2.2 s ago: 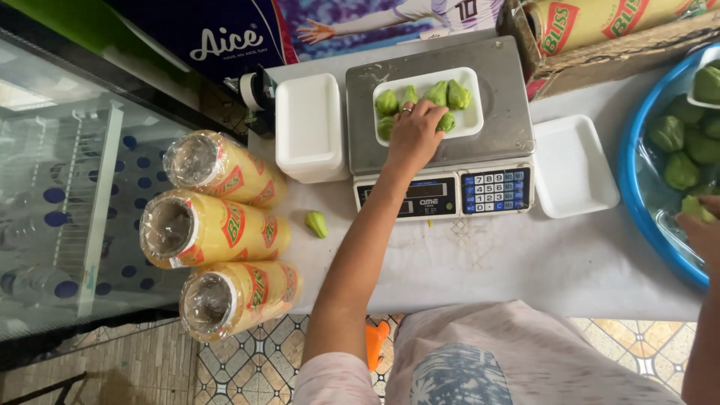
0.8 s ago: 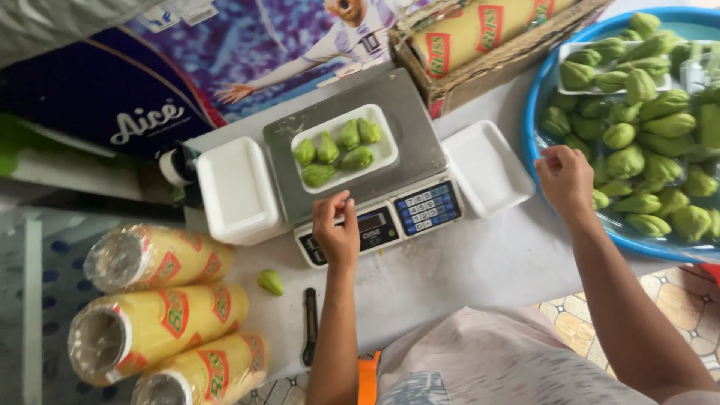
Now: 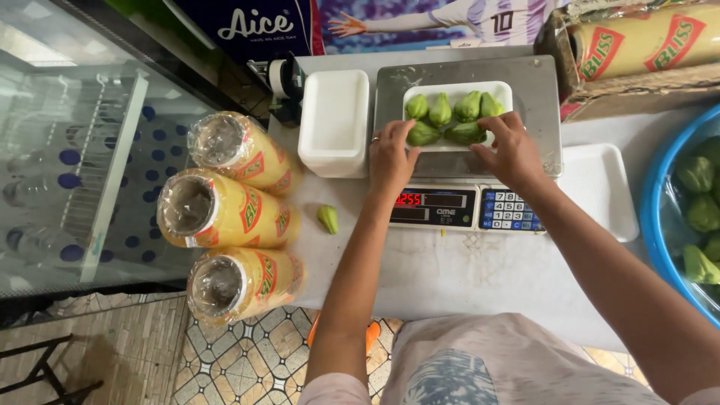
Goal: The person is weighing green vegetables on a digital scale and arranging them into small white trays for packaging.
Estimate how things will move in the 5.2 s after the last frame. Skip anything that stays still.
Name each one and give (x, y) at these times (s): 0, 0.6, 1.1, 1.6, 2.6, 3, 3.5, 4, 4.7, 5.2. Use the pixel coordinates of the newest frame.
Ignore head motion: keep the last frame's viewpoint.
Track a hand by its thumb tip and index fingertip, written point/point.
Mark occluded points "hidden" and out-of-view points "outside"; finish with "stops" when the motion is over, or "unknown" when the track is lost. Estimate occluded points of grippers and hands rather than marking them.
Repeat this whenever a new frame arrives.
elongated green chayote: (465, 133) (466, 133) (473, 136) (473, 136) (479, 140) (485, 148) (475, 139) (488, 138) stops
left hand: (417, 149)/(413, 123) (422, 150)/(413, 125) (454, 124)/(456, 101) (476, 119)/(473, 103) (474, 152)/(484, 128) (472, 151)/(495, 138) (471, 149)/(485, 130) (471, 142)/(489, 122) (458, 140)/(461, 128) (431, 147)/(419, 128)
right hand: (474, 147)/(481, 123) (474, 150)/(484, 127) (490, 123)/(503, 101) (490, 127)/(508, 109) (499, 133)/(504, 109) (497, 131)/(507, 108) (493, 131)/(507, 109) (508, 121)/(507, 108) (507, 128)/(507, 112) (489, 145)/(493, 123)

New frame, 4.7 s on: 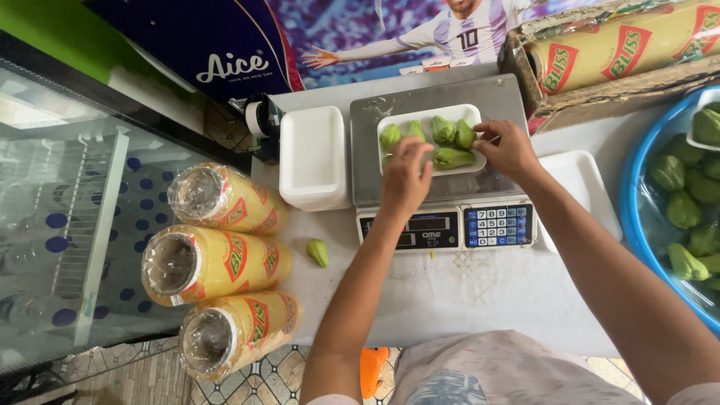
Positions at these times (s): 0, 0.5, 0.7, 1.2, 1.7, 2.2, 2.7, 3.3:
left hand: (428, 163)/(429, 151) (404, 172)/(389, 155) (412, 173)/(396, 156) (402, 148)/(386, 132) (428, 149)/(416, 130) (392, 133)/(398, 116) (397, 148)/(394, 130) (396, 151)/(393, 130)
right hand: (476, 145)/(474, 129) (459, 164)/(461, 142) (456, 170)/(455, 150) (449, 150)/(455, 134) (436, 145)/(449, 127) (446, 129)/(461, 113) (458, 144)/(472, 129) (453, 140)/(468, 126)

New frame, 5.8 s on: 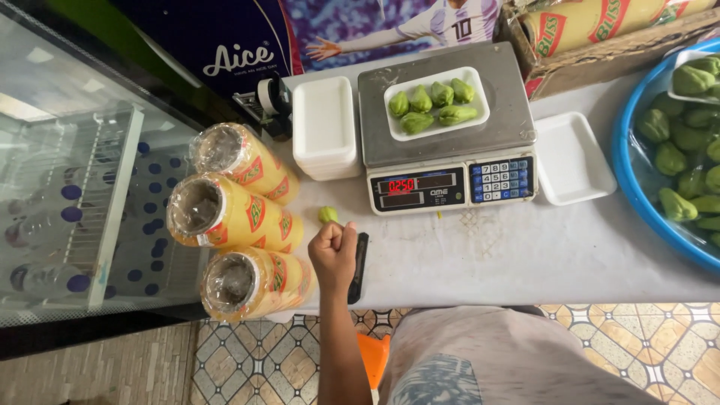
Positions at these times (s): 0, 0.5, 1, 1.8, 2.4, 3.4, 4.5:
white foam tray of chayotes: (436, 104) (436, 104) (436, 106) (474, 119) outside outside outside
stubby green chayote: (416, 121) (416, 121) (416, 121) (445, 134) outside outside outside
elongated green chayote: (456, 115) (456, 115) (456, 115) (493, 139) outside outside outside
left hand: (351, 225)/(335, 252) (377, 179)/(378, 169) (389, 141)/(391, 134) (410, 142)/(410, 130) (660, 77)/(657, 66) (616, 129)/(596, 130) (668, 129)/(661, 128)

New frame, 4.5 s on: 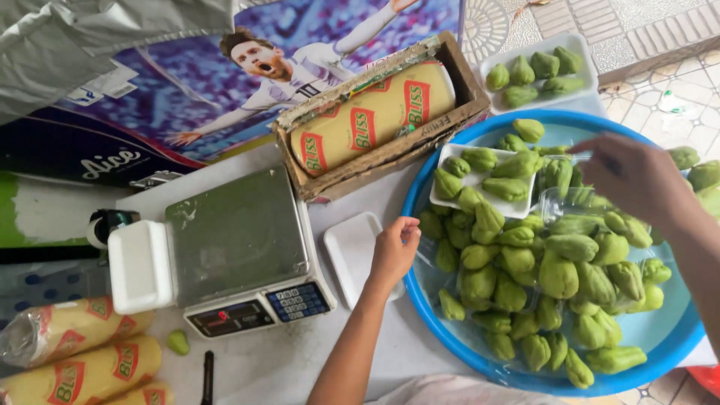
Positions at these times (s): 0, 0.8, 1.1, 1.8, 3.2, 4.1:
empty white foam tray: (137, 266) (137, 266) (137, 266) (137, 266) (230, 243) (232, 260)
left hand: (417, 230)/(418, 224) (344, 284)/(339, 294) (186, 301)/(186, 299) (135, 284)/(126, 286) (180, 237)/(181, 227) (182, 309)/(204, 296)
right hand: (588, 162)/(573, 155) (430, 335)/(426, 329) (352, 365)/(346, 358) (330, 391)/(328, 383) (324, 374)/(322, 366) (319, 273)/(321, 269)

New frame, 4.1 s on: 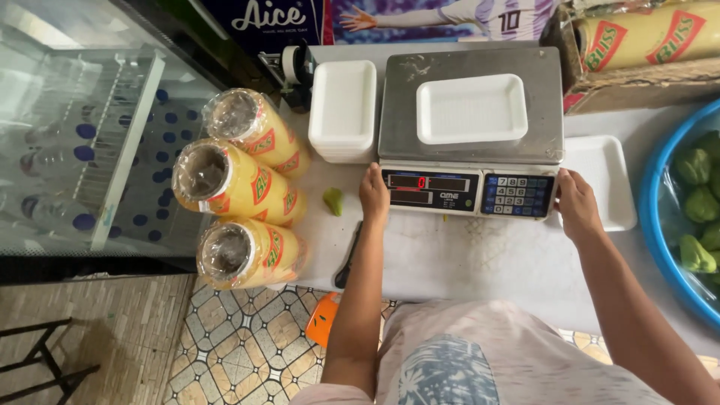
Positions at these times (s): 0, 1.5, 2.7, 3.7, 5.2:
pale green chayote: (695, 254) (695, 254) (695, 254) (615, 264) (624, 285)
digital weighing scale: (469, 133) (472, 150) (480, 151) stops
large ridged green chayote: hidden hidden outside outside (672, 260)
left hand: (373, 165)/(381, 166) (375, 187)/(376, 187) (522, 224)/(501, 243) (663, 248)/(665, 246) (694, 246)/(688, 252)
right hand: (566, 171)/(549, 174) (563, 220)/(577, 207) outside (715, 251)/(697, 250) outside/(714, 243)

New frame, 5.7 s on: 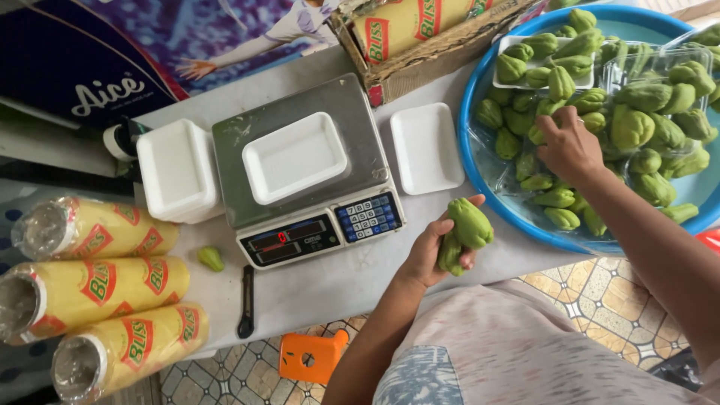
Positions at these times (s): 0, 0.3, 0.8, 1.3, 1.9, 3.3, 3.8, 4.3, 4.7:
pale green chayote: (450, 254) (431, 255) (357, 256) (295, 278) (282, 273) (300, 273) (293, 275) (304, 271) (290, 262)
large ridged green chayote: (470, 223) (454, 229) (373, 231) (308, 257) (301, 271) (320, 266) (311, 271) (324, 249) (294, 220)
smooth green chayote: (544, 130) (538, 127) (406, 252) (332, 273) (290, 262) (323, 250) (327, 258) (341, 248) (351, 209)
left hand: (455, 222)/(482, 200) (446, 247)/(451, 212) (378, 247)/(360, 221) (304, 276)/(276, 247) (276, 295)/(276, 260) (285, 274)/(299, 255) (269, 276)/(300, 251) (291, 262)/(309, 233) (269, 236)/(286, 220)
right hand: (543, 148)/(542, 121) (533, 139)/(553, 122) (392, 228)/(394, 239) (319, 262)/(325, 257) (282, 287)/(275, 262) (306, 246)/(311, 253) (316, 245)/(310, 245) (342, 206)/(331, 221) (367, 192)/(349, 190)

